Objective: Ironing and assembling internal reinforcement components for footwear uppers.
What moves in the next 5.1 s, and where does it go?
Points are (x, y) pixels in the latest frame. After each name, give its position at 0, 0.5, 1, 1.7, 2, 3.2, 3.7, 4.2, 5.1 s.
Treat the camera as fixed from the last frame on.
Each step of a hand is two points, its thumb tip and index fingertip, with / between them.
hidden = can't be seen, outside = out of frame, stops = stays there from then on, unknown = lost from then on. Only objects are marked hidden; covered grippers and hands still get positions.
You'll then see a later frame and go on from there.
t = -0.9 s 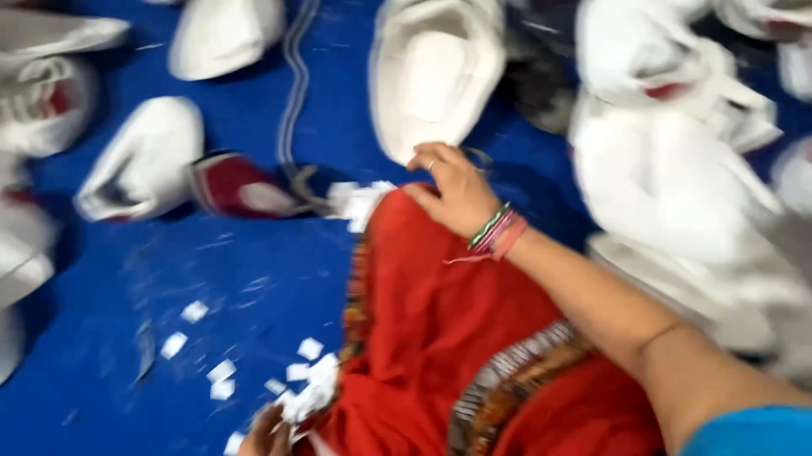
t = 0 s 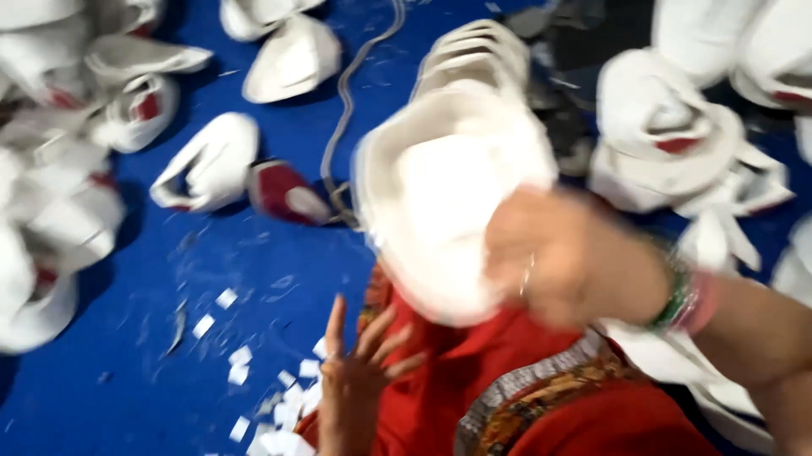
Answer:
white shoe upper with tongue: (454, 203) (311, 312) (326, 347) (325, 328) (325, 323) (326, 321) (328, 322) (324, 324) (340, 318)
small white square label: hidden hidden hidden hidden hidden hidden (364, 197) (296, 278) (301, 281)
left hand: (335, 360)/(347, 312) (276, 390)/(216, 387) (321, 360)/(324, 363) (317, 317)/(305, 310) (322, 319)/(313, 316) (321, 313)/(313, 312) (322, 313)/(314, 311) (320, 309)/(311, 305) (324, 298)/(300, 288)
right hand: (512, 297)/(508, 276) (353, 294)/(329, 279) (304, 292)/(300, 264) (374, 327)/(369, 318) (391, 215)/(388, 206) (379, 198)/(374, 191) (372, 197)/(368, 196) (305, 273)/(298, 272) (333, 222)/(344, 195)

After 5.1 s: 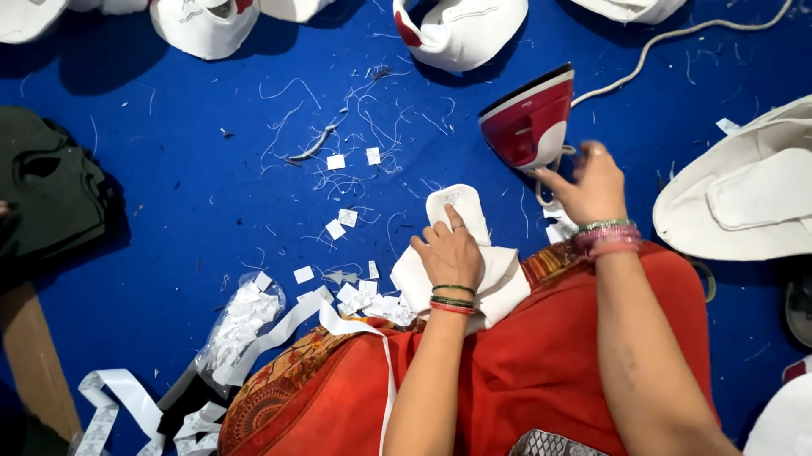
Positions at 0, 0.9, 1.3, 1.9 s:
red and white electric iron: (530, 123) (511, 166) (504, 188) (492, 155)
left hand: (460, 232)/(445, 204) (462, 230)/(437, 209) (492, 248)/(462, 221) (523, 279)/(465, 228)
right hand: (536, 175)/(568, 159) (464, 188)/(486, 164) (455, 200)/(481, 182) (454, 186)/(474, 156)

